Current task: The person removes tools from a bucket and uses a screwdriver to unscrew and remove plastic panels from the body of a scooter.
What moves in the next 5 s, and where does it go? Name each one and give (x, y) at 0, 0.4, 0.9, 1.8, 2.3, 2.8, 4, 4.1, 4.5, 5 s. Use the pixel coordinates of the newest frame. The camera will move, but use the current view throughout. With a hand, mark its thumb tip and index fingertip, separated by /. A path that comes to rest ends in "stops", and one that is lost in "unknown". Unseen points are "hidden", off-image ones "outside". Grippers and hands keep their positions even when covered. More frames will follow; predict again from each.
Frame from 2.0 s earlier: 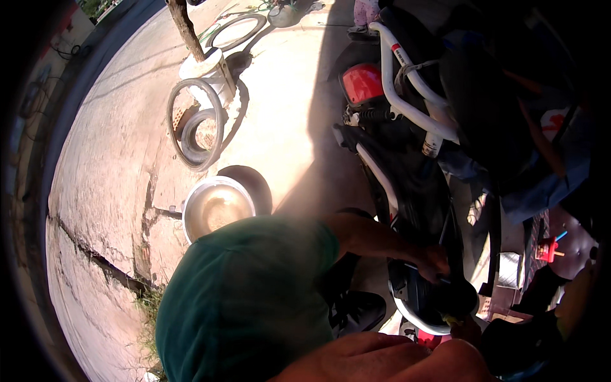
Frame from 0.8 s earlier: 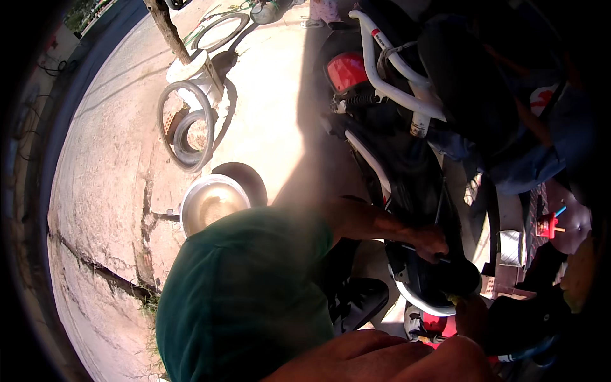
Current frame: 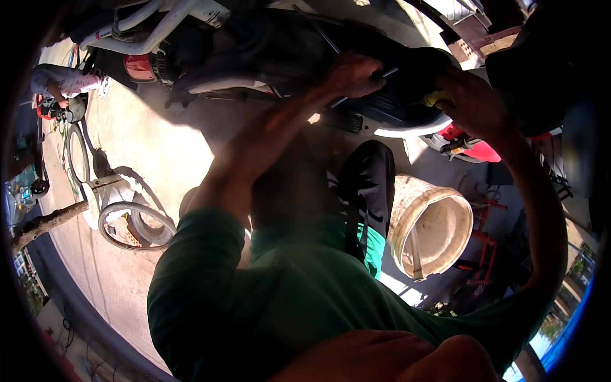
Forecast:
yellow-handled screwdriver: (431, 98) (431, 101) (431, 98) (435, 98) (443, 96) (435, 99) (434, 93) (433, 91) (432, 92) (443, 69)
right hand: (437, 100)/(441, 83) (448, 106)/(447, 90) (447, 106)/(449, 98) (450, 105)/(443, 88) (459, 98)/(453, 90) (444, 90)/(448, 88) (445, 86)/(444, 64) (442, 86)/(438, 57) (446, 92)/(437, 60) (457, 66)/(459, 54)

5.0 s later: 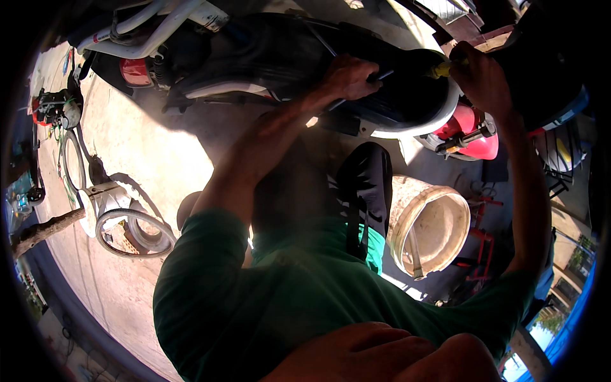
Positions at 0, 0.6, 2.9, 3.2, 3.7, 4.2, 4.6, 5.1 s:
yellow-handled screwdriver: (438, 71) (431, 45) (429, 52) (430, 51) (425, 50) (429, 57) (431, 60) (418, 48)
right hand: (451, 67)/(453, 55) (436, 39)/(438, 37) (432, 52)/(450, 57) (433, 51)/(445, 56) (437, 55)/(436, 42) (430, 60)/(443, 63) (430, 61)/(448, 68) (431, 48)/(433, 45)

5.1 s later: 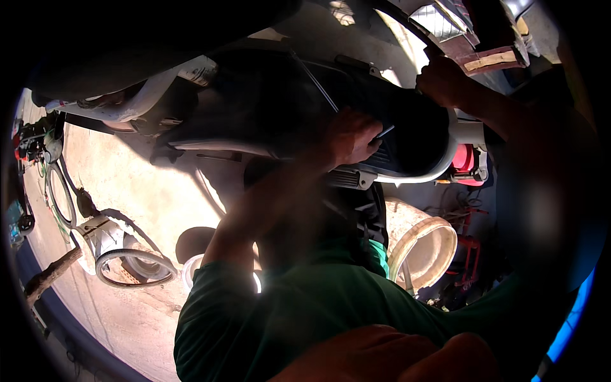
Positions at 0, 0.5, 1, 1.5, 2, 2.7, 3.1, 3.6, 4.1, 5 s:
yellow-handled screwdriver: (419, 89) (432, 94) (426, 96) (419, 98) (423, 107) hidden hidden hidden hidden outside
metal T-handle socket wrench: (336, 109) (339, 108) (338, 111) (344, 112) (352, 113) (352, 113) (352, 113) (352, 113) (352, 113) (324, 154)
left hand: (376, 142)/(370, 136) (379, 140)/(374, 131) (379, 143)/(373, 132) (445, 49)/(440, 15) outside outside outside outside outside outside
right hand: (433, 89)/(435, 85) (430, 96)/(436, 97) (426, 97)/(433, 97) (419, 102)/(426, 102) (423, 107)/(433, 111) (412, 128)/(415, 146) (418, 115)/(426, 135) (422, 113)/(433, 129) (418, 100)/(430, 114) (344, 161)/(354, 178)

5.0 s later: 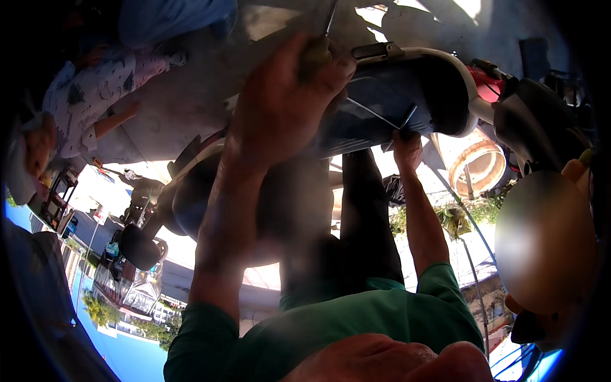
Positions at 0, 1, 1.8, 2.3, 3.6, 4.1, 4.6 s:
yellow-handled screwdriver: (318, 50) (340, 22) (341, 27) (322, 23) (345, 16) (347, 9) (362, 12)
metal T-handle socket wrench: (380, 117) (450, 106) (461, 96) (459, 88) (457, 90) (461, 95) (470, 92)
left hand: (343, 64)/(333, 60) (349, 69)/(349, 50) (348, 67)/(350, 54) (344, 48)/(329, 42) (372, 57)/(354, 41) (353, 60)/(357, 47) (363, 65)/(375, 47)
right hand: (395, 130)/(407, 134) (473, 117)/(472, 112) (477, 107)/(471, 107) (474, 94)/(481, 102) (478, 102)/(480, 88) (477, 101)/(484, 118) (489, 116)/(499, 83)

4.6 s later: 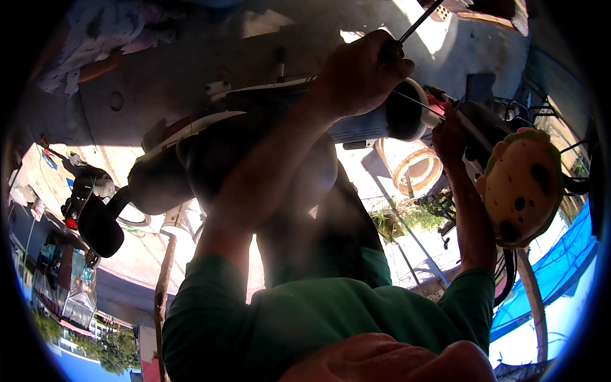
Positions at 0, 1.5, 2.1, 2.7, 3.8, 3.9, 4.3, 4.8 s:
yellow-handled screwdriver: (395, 46) (396, 52) (393, 47) (396, 49) (366, 53) (366, 50) (368, 51) (369, 56)
metal T-handle socket wrench: (425, 107) (412, 107) (416, 112) (417, 103) stops
left hand: (386, 75)/(394, 67) (409, 73)/(386, 61) (404, 67)/(387, 60) (408, 70)/(390, 62) (372, 18)/(380, 36) (370, 16)/(377, 34) (372, 16)/(378, 32) (384, 26)/(384, 35)
right hand: (438, 124)/(449, 102) (429, 109)/(435, 105) (436, 119)/(446, 126) (434, 115)/(431, 106) (432, 115)/(439, 102) (437, 117)/(448, 99) (444, 122)/(442, 106) (440, 121)/(439, 109)

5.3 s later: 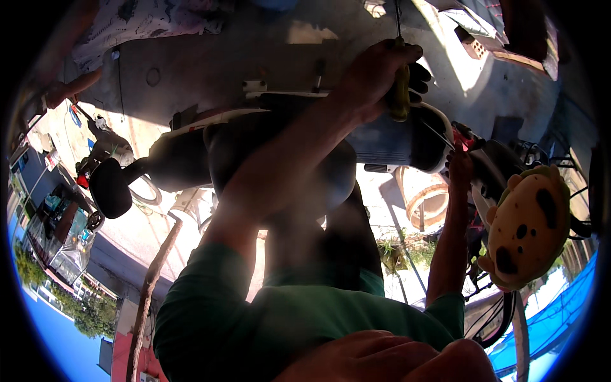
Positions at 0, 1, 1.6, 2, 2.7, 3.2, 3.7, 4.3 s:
left hand: (417, 51)/(418, 58) (421, 57)/(421, 61) (421, 57)/(420, 61) (422, 59)/(421, 64) (422, 59)/(420, 64) (425, 60)/(420, 63) stops
right hand: (458, 143)/(449, 153) (464, 144)/(460, 133) (460, 145)/(466, 139) (463, 148)/(471, 131) (460, 147)/(460, 146) (463, 153)/(466, 133) (465, 145)/(463, 132) (461, 143)/(472, 125)

